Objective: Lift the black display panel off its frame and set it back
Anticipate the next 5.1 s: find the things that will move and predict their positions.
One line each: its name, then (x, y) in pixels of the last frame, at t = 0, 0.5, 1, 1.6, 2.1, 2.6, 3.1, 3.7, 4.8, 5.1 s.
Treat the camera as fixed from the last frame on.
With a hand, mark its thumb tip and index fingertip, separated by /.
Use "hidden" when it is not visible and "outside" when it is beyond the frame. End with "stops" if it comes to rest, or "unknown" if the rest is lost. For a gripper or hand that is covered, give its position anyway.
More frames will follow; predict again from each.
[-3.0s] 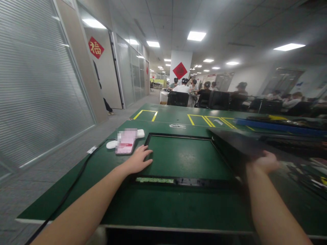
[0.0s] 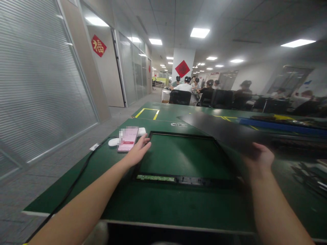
black display panel: (225, 133) (193, 135) (177, 139) (179, 143) (180, 145) (182, 147) stops
left hand: (151, 143)/(150, 135) (139, 134)/(145, 132) (136, 136)/(140, 128) (142, 144)/(149, 130) (149, 144)/(149, 135) (153, 146)/(150, 137) (153, 149)/(151, 139) (151, 148)/(149, 137) (153, 150)/(150, 140) (154, 151)/(151, 141)

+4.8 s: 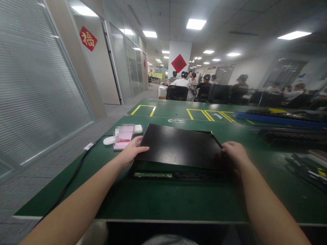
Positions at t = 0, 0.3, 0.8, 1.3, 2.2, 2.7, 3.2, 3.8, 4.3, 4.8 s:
left hand: (150, 148)/(147, 138) (151, 148)/(148, 138) (152, 152)/(149, 142) (153, 153)/(150, 143) (148, 149)/(148, 141) (148, 149)/(150, 140) (148, 150)/(150, 140) (149, 146)/(150, 138) (148, 149)/(150, 146) (148, 151)/(148, 146)
right hand: (223, 146)/(222, 147) (223, 146)/(222, 147) (222, 147)/(221, 148) (222, 147)/(221, 148) (225, 147)/(222, 148) (223, 151)/(218, 148) (224, 153)/(219, 150) stops

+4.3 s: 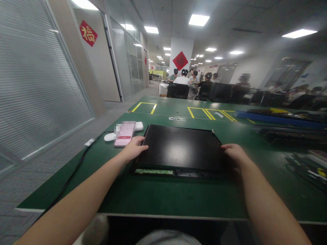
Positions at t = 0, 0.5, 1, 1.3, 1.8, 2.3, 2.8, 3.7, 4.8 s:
left hand: (149, 146)/(151, 143) (148, 148)/(148, 143) (148, 149)/(148, 144) (148, 150)/(147, 143) (150, 151)/(149, 138) (144, 165)/(152, 149) (143, 167)/(155, 149) (144, 165)/(157, 153) (140, 150)/(151, 146)
right hand: (226, 154)/(219, 148) (225, 153)/(219, 147) (225, 154)/(218, 148) (225, 153)/(218, 148) (224, 154)/(218, 148) (220, 146)/(216, 141) (216, 149)/(211, 144) (216, 149)/(211, 147) (224, 152)/(218, 149)

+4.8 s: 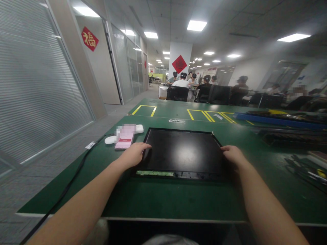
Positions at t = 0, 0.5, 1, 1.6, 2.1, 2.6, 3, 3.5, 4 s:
left hand: (141, 153)/(152, 148) (139, 153)/(149, 149) (144, 152)/(149, 146) (147, 169)/(153, 151) (147, 169)/(157, 155) (150, 155)/(151, 145) (145, 151)/(150, 146) (144, 144)/(147, 136) (150, 148)/(150, 139)

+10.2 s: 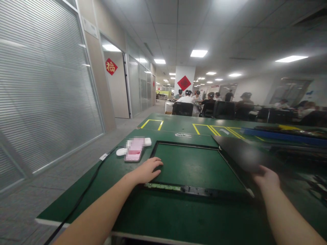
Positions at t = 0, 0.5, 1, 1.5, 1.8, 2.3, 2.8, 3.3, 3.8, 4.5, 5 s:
black display panel: hidden (241, 153) (204, 144) (186, 150) (182, 151) (184, 154) (187, 158) (188, 161) stops
left hand: (160, 171)/(164, 166) (160, 169)/(164, 164) (152, 144)/(160, 147) (146, 146)/(148, 141) (147, 149)/(153, 140) (153, 150)/(154, 144) (159, 156)/(159, 150) (160, 158)/(159, 153) stops

